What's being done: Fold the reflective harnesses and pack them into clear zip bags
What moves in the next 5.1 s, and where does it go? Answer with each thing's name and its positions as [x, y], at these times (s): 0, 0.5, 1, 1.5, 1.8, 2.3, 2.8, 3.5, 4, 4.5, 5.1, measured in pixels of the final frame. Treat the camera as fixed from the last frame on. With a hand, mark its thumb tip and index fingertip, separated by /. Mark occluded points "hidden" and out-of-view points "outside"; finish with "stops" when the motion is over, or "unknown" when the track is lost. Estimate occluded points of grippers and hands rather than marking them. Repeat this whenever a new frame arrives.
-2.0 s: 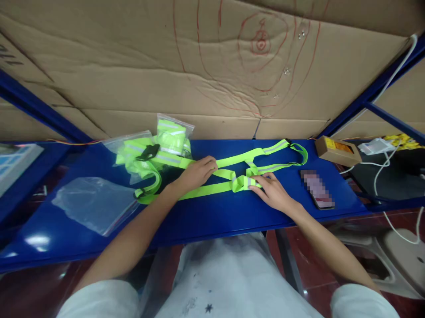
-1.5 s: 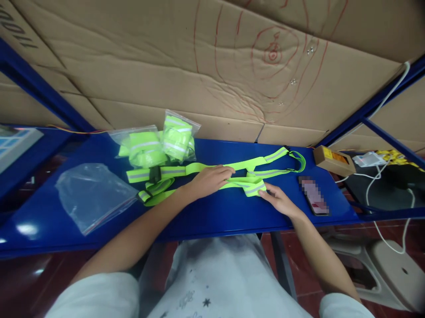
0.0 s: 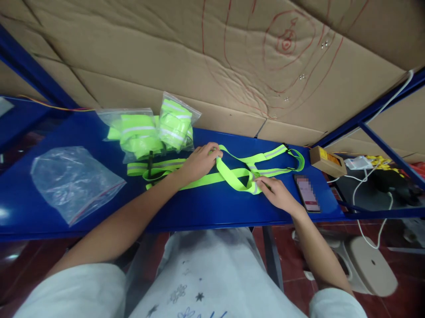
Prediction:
neon green reflective harness with black buckles: [229, 173] [224, 169] [225, 175] [232, 185] [227, 182] [218, 181] [222, 169] [205, 157] [214, 163] [217, 165] [220, 167]
left hand: [214, 160]/[220, 158] [212, 154]/[212, 149] [218, 161]/[218, 152] [226, 195]/[225, 190] [217, 170]/[222, 169] [165, 175]/[154, 167] [166, 177]/[153, 161] unknown
right hand: [258, 183]/[252, 185] [245, 195]/[252, 190] [242, 172]/[246, 175] [254, 200]/[242, 198] [244, 171]/[237, 163] [259, 162]/[255, 157] [265, 146]/[263, 145] [265, 149]/[264, 145] [266, 150]/[266, 147] [261, 152]/[252, 146] [244, 188]/[234, 181]

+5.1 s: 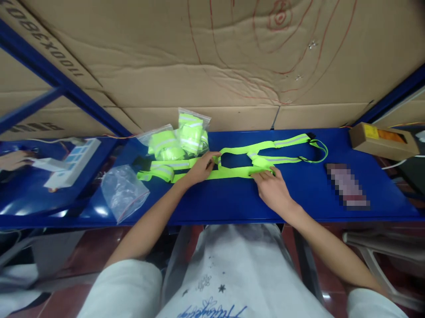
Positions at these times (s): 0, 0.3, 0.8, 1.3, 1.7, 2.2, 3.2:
neon green reflective harness with black buckles: [234, 164] [232, 169] [238, 172] [246, 171] [246, 172] [239, 172] [235, 165]
left hand: [214, 163]/[222, 154] [213, 164]/[220, 159] [221, 171]/[233, 163] [239, 171]/[244, 171] [242, 172]/[243, 172] [221, 173]/[232, 165] [207, 147]/[212, 142]
right hand: [260, 183]/[249, 177] [267, 184]/[266, 186] [265, 193]/[261, 180] [270, 191]/[267, 178] [272, 191]/[267, 180] [255, 193]/[253, 178] [270, 155]/[260, 140]

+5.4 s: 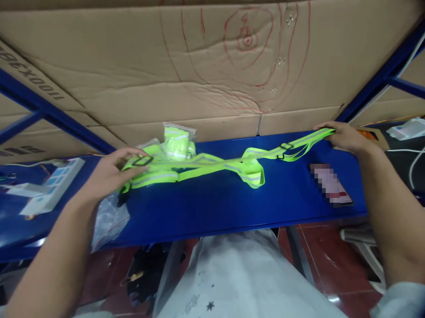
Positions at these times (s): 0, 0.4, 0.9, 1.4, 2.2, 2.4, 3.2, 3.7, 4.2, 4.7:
neon green reflective harness with black buckles: [229, 165] [234, 182] [236, 174] [237, 171] [233, 170] [235, 167] [234, 169] [233, 169] [233, 177] [233, 173]
left hand: [151, 167]/[147, 159] [188, 211]/[196, 199] [237, 176]/[238, 171] [241, 184]/[247, 178] [251, 197]/[253, 187] [251, 197]/[253, 188] [251, 202]/[252, 197] [251, 202]/[252, 192] [204, 156]/[206, 154] [218, 174]/[221, 169]
right hand: [325, 135]/[314, 131] [293, 166]/[280, 154] [250, 161]/[252, 157] [251, 153]/[254, 149] [244, 168]/[246, 167] [246, 156]/[250, 160] unknown

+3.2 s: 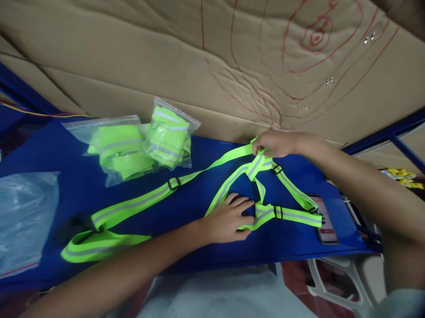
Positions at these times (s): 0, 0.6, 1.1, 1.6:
neon green reflective harness with black buckles: [236, 184] [237, 186] [233, 194] [237, 192]
left hand: [251, 231]/[252, 224] [256, 237]/[255, 220] [204, 162]/[206, 158] [226, 198]/[228, 188]

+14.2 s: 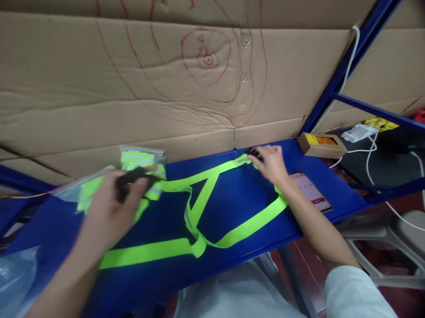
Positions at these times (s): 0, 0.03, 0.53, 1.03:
neon green reflective harness with black buckles: [203, 203] [202, 204] [208, 210] [202, 208]
right hand: [246, 158]/[248, 156] [241, 162]/[241, 160] [227, 186]/[223, 170] [230, 186]/[230, 183]

